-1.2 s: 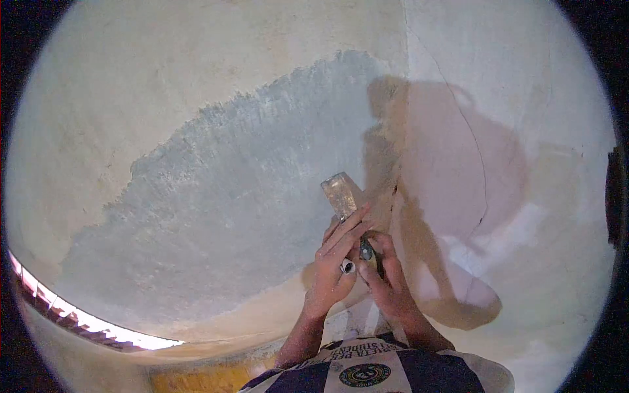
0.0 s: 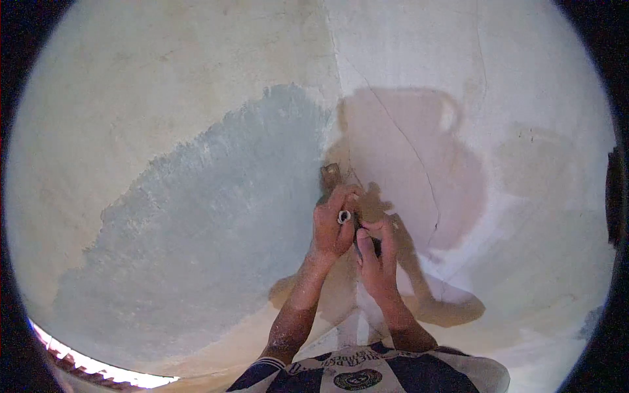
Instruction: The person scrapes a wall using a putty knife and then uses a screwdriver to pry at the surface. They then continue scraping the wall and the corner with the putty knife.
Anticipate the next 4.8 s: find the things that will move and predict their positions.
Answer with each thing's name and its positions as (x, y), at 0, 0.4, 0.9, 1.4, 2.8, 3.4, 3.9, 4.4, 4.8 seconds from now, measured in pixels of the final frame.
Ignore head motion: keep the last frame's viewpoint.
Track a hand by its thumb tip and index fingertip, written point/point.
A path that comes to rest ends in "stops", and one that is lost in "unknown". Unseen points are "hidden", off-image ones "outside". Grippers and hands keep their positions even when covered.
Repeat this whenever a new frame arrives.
putty knife with dark blue handle: (333, 181) (328, 186) (329, 183) (328, 181) (339, 167) (336, 176) (335, 166) (330, 163) (309, 189)
tool with white pipe handle: (344, 217) (343, 220) (345, 220) (341, 217) (354, 197) (353, 208) (350, 199) (341, 195) (321, 226)
left hand: (350, 199)/(357, 191) (348, 203)/(356, 193) (345, 209)/(355, 189) (343, 207)/(351, 189) (355, 200)/(358, 181) (350, 210)/(355, 191) (348, 206)/(354, 185) (343, 200)/(345, 179) (326, 216)/(325, 197)
right hand: (362, 234)/(363, 230) (366, 233)/(362, 230) (366, 230)/(364, 233) (363, 231)/(361, 236) (372, 218)/(368, 219) (370, 224)/(364, 226) (361, 229)/(358, 224) (361, 233)/(357, 236) (341, 229)/(340, 230)

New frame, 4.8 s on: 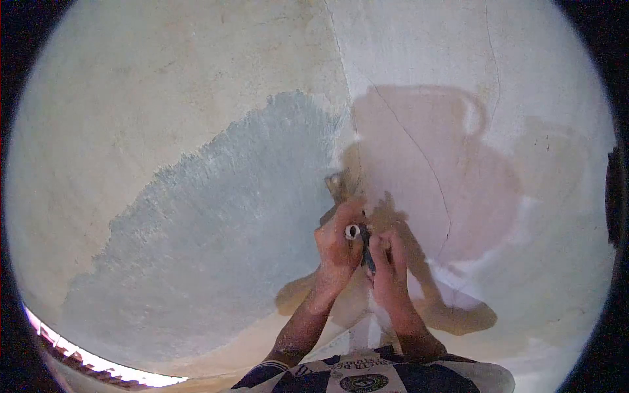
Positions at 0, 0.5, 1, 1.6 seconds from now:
putty knife with dark blue handle: (338, 190) (338, 188) (337, 165) (345, 178)
tool with white pipe handle: (352, 232) (352, 231) (351, 206) (363, 215)
left hand: (357, 220)/(357, 199) (353, 214)/(356, 190) (352, 204)/(354, 175) (367, 206)/(370, 181)
right hand: (373, 234)/(371, 235) (375, 231)/(372, 233) (376, 227)/(376, 228) (386, 238)/(390, 226)

